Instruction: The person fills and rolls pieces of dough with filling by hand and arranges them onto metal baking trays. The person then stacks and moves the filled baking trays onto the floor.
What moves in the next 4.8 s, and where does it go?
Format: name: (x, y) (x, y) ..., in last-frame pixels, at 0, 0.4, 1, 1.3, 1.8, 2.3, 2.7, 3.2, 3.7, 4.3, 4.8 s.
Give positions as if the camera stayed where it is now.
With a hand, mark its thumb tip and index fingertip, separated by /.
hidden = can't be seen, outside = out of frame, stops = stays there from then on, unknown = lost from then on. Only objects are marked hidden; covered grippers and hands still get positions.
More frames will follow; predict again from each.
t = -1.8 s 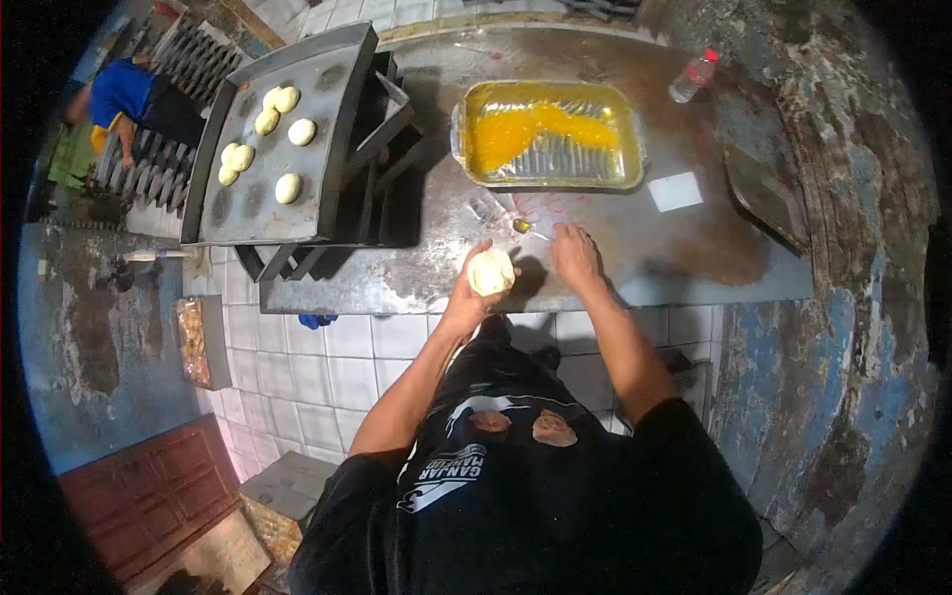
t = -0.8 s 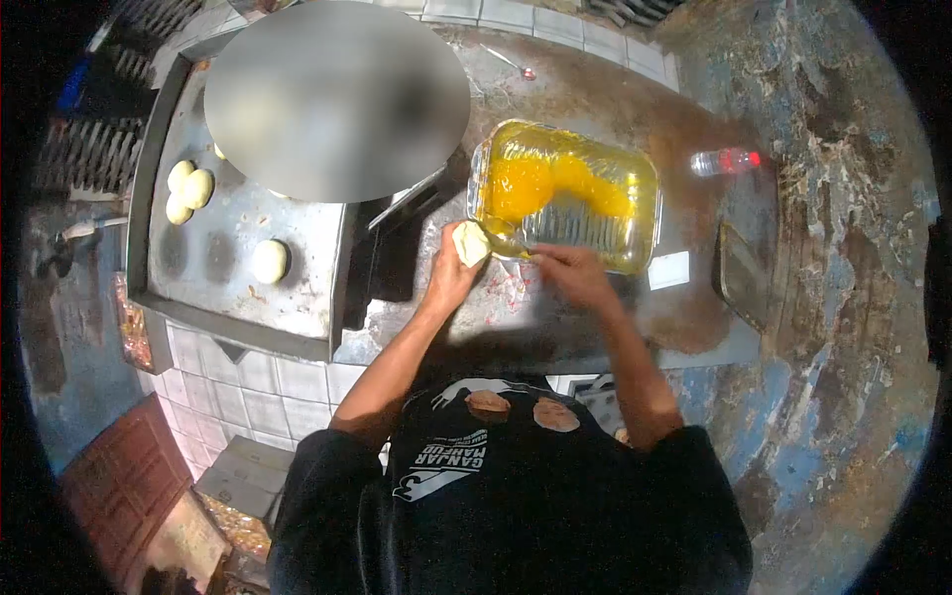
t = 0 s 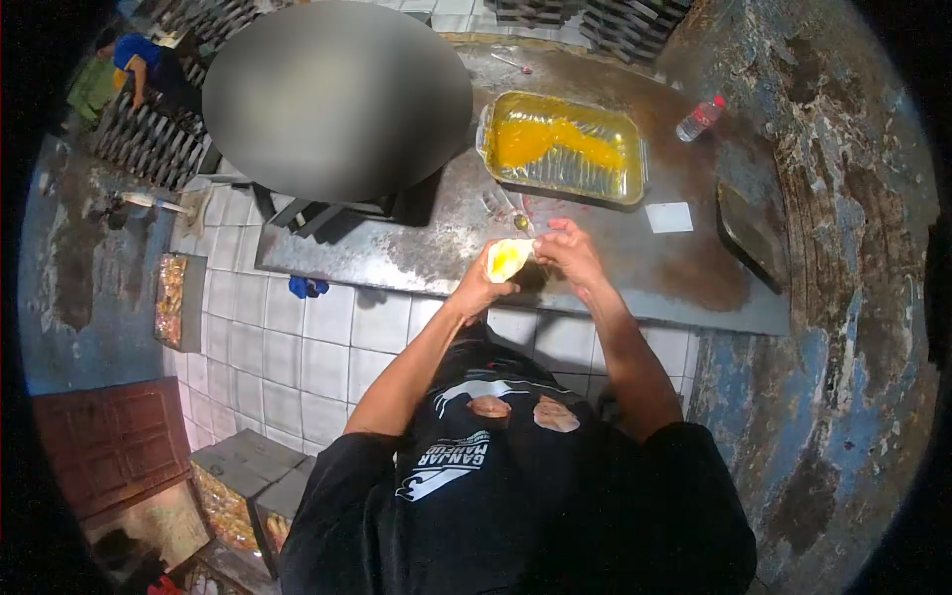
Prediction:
pale dough ball: (507, 259) (455, 292) (302, 326) (262, 340) (212, 385) (202, 351) (211, 240) (235, 151) (243, 149) stops
pale dough ball: (280, 106) (280, 106) (280, 106) (280, 106) (280, 106) (280, 106) (280, 106) (280, 106) (280, 106) (273, 102) (455, 274)
left hand: (515, 291)/(514, 243) (480, 307)/(471, 280) (280, 325)/(301, 317) (255, 346)/(258, 318) (191, 379)/(197, 352) (183, 364)/(196, 322) (191, 244)/(211, 205) (169, 193)/(192, 177) (166, 176)/(167, 156) (236, 104)/(254, 108) (415, 245)/(432, 235)
right hand: (537, 242)/(545, 224) (506, 289)/(512, 248) (303, 317)/(332, 282) (244, 340)/(234, 306) (190, 350)/(176, 324) (183, 338)/(182, 319) (203, 279)/(202, 269) (213, 139)/(223, 140) (209, 126)/(224, 122) (228, 119)/(234, 100) (462, 271)/(460, 260)

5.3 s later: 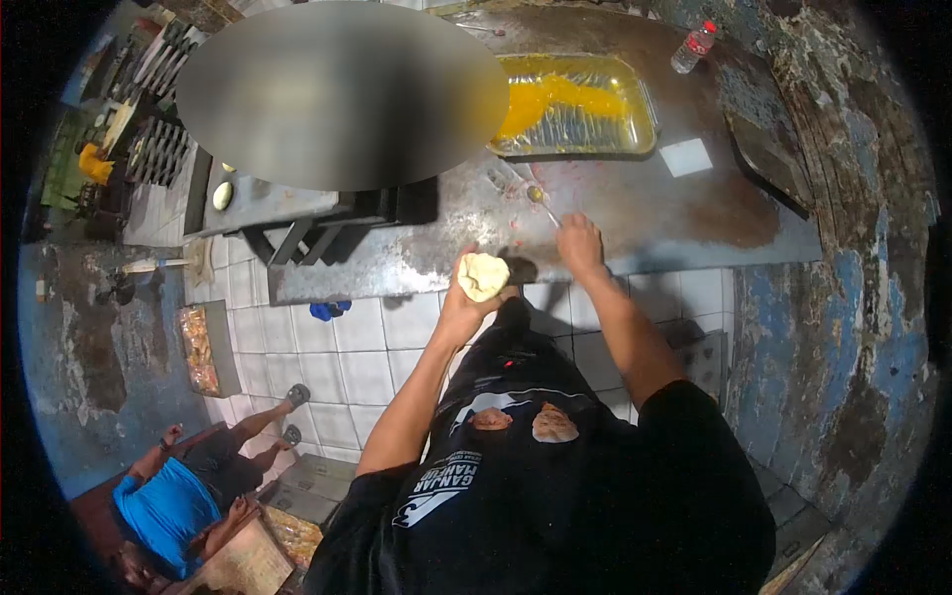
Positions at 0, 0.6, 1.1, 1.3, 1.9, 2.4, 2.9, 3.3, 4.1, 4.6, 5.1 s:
metal spoon: (544, 205) (518, 141) (504, 145) (521, 185) (535, 221) stops
pale dough ball: (482, 275) (462, 164) (482, 137) (477, 171) (544, 263) (537, 334) (478, 346) (408, 303) (257, 193) stops
pale dough ball: (233, 141) (233, 141) (233, 141) (233, 141) (233, 141) (233, 141) (233, 141) (233, 141) (233, 141) (231, 142) (301, 110)
left hand: (506, 299)/(476, 247) (471, 160)/(450, 133) (487, 128)/(464, 116) (477, 168)/(462, 159) (580, 272)/(561, 258) (570, 338)/(558, 309) (485, 346)/(483, 312) (358, 298)/(377, 261) (190, 266)/(180, 253) (230, 172)/(222, 161) (272, 110)/(301, 108)
right hand: (559, 227)/(563, 222) (526, 139)/(527, 139) (519, 148)/(509, 135) (542, 197)/(534, 188) (584, 273)/(571, 246) (557, 357)/(533, 321) (498, 352)/(481, 304) (386, 295)/(381, 304) (219, 202)/(226, 193) (228, 142)/(234, 136) (297, 128)/(304, 104)

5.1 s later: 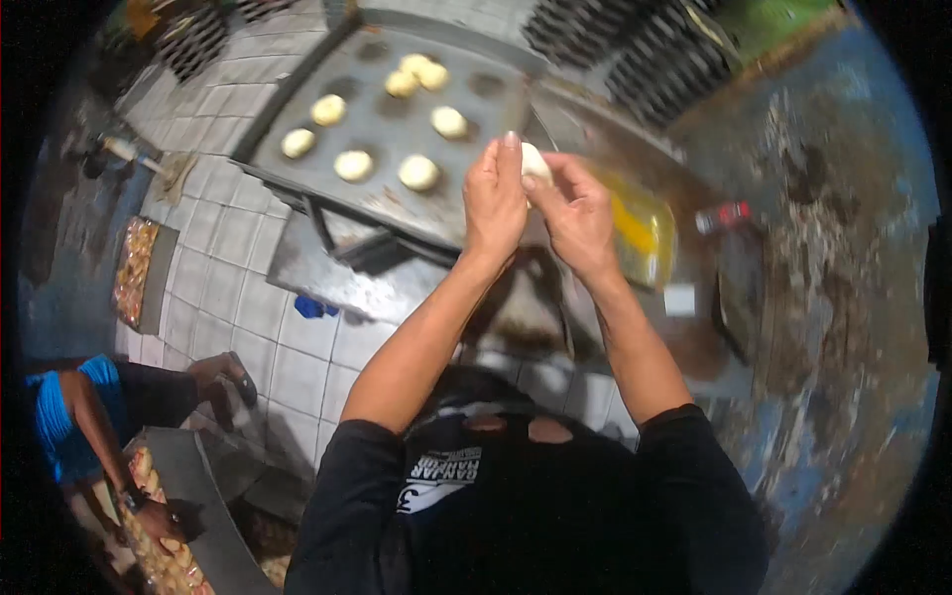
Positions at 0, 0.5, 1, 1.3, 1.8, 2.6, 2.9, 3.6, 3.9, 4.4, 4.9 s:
metal spoon: (567, 317) (567, 317) (577, 277) (581, 227) (586, 239) (576, 306) stops
pale dough ball: (531, 164) (565, 379) (545, 289) (554, 248) (566, 215) (596, 361) (601, 394) (468, 445) (439, 440) (502, 387) (417, 191)
left hand: (509, 140)/(526, 158) (575, 373)/(571, 358) (561, 307)/(553, 274) (563, 258)/(560, 230) (579, 224)/(569, 203) (613, 375)/(603, 348) (621, 401)/(616, 386) (489, 450)/(488, 416) (466, 437)/(467, 399) (489, 379)/(523, 342) (480, 319)/(516, 279)
right hand: (528, 182)/(539, 162) (587, 379)/(590, 368) (587, 298)/(586, 295) (594, 245)/(593, 246) (605, 240)/(599, 240) (617, 378)/(617, 356) (619, 403)/(633, 379) (509, 433)/(528, 391) (461, 448)/(463, 419) (500, 405)/(517, 400) (507, 326)/(500, 302)

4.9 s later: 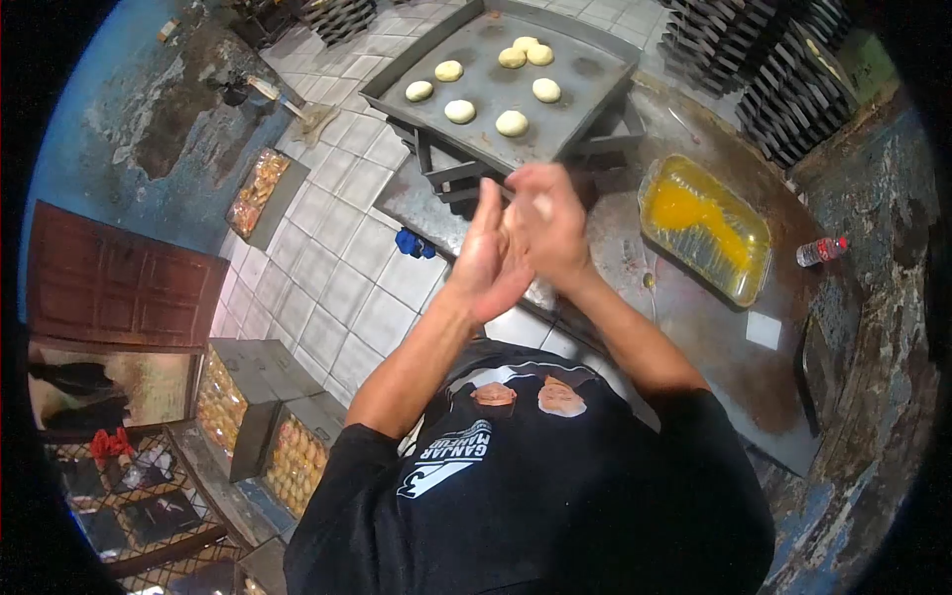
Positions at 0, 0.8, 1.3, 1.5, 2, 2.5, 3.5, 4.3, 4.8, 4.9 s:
metal spoon: (652, 293) (652, 293) (652, 293) (652, 293) (652, 293) (652, 293) (679, 222) (661, 247) (643, 303) (643, 303)
pale dough ball: (490, 113) (473, 16) (484, 25) stops
pale dough ball: (448, 70) (448, 70) (448, 70) (448, 70) (476, 97) (591, 302) (618, 224) (655, 238) (641, 312) (634, 326)
left hand: (503, 191)/(550, 179) (358, 81)/(351, 70) (328, 111)/(329, 100) (327, 94)/(327, 81) (413, 65)/(430, 65) (567, 277)/(573, 266) (635, 226)/(638, 205) (659, 229)/(657, 211) (653, 339)/(660, 306) (655, 355)/(654, 325)
right hand: (520, 194)/(524, 181) (455, 16)/(469, 18) (464, 24)/(477, 15) (448, 4)/(460, 10) (422, 70)/(432, 55) (595, 306)/(607, 291) (690, 233)/(688, 231) (669, 274)/(670, 257) (666, 320)/(676, 300) (658, 356)/(665, 328)

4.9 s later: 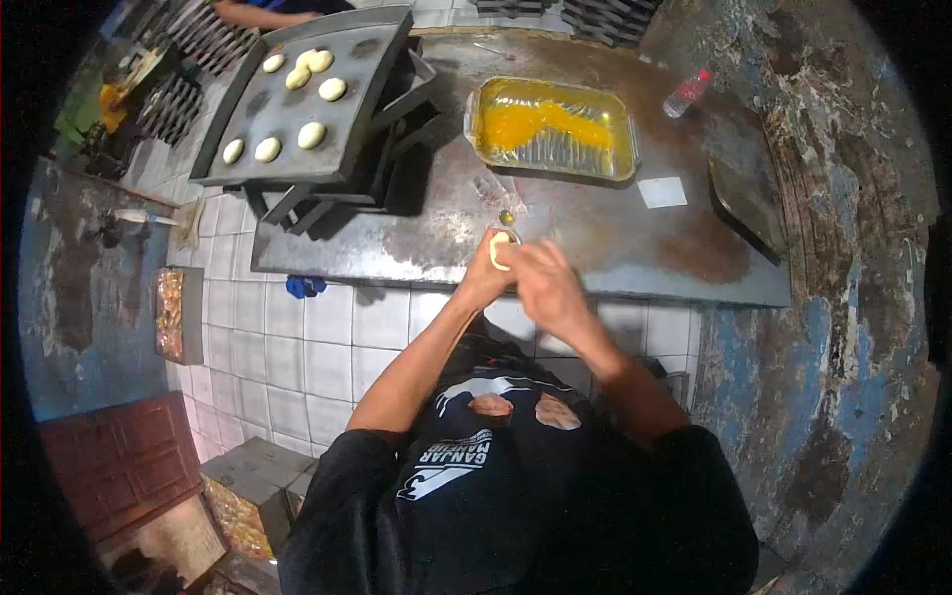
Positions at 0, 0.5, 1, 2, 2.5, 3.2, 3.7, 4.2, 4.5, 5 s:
metal spoon: (510, 225) (510, 225) (510, 225) (510, 225) (510, 225) (510, 225) (510, 225) (504, 180) (512, 133) (498, 145)
pale dough ball: (500, 250) (498, 282) (410, 306) (249, 104) stops
pale dough ball: (320, 61) (320, 61) (320, 61) (320, 61) (313, 59) (366, 215) (455, 310) (451, 183) (450, 149) (473, 131)
left hand: (531, 266)/(517, 239) (524, 280)/(523, 254) (427, 304)/(412, 260) (179, 225)/(179, 215) (171, 189)/(173, 177) (321, 184)/(340, 206) (462, 313)/(472, 303) (464, 193)/(468, 170) (465, 155)/(463, 135) (482, 133)/(471, 117)
right hand: (528, 266)/(517, 235) (529, 277)/(548, 242) (428, 298)/(419, 250) (240, 111)/(244, 96) (276, 67)/(293, 64) (336, 221)/(346, 205) (444, 304)/(448, 295) (512, 197)/(515, 195) (528, 145)/(529, 145) (506, 143)/(505, 144)

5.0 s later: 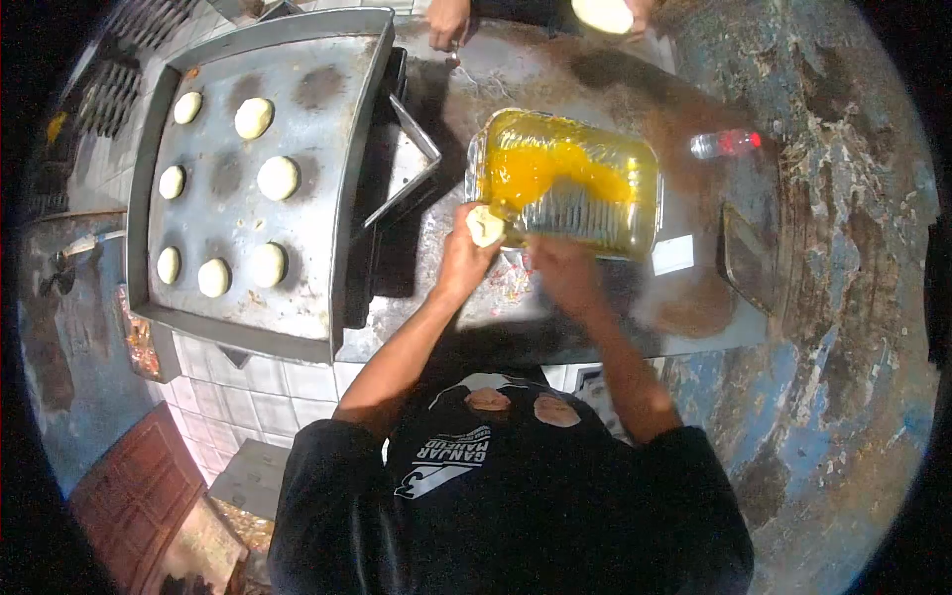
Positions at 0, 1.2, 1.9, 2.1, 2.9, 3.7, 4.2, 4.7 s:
metal spoon: (516, 242) (534, 304) (534, 304) (534, 304) (534, 304) (534, 304) (534, 304) (535, 283)
pale dough ball: (485, 225) (546, 439) (417, 459) (365, 452) hidden (215, 179) stops
pale dough ball: (253, 118) (253, 118) (253, 118) (253, 118) (253, 118) (349, 327) (483, 406) (468, 333)
left hand: (499, 236)/(484, 209) (574, 487)/(579, 459) (445, 514)/(445, 478) (315, 513)/(341, 454) (171, 337)/(144, 306) (247, 397)/(277, 399) (475, 439)/(480, 421) (497, 376)/(486, 332)
right hand: (532, 260)/(528, 253) (583, 475)/(599, 446) (456, 545)/(454, 517) (348, 514)/(352, 499) (189, 196)/(190, 160) (275, 433)/(274, 413) (480, 463)/(482, 453) (538, 309)/(541, 304)

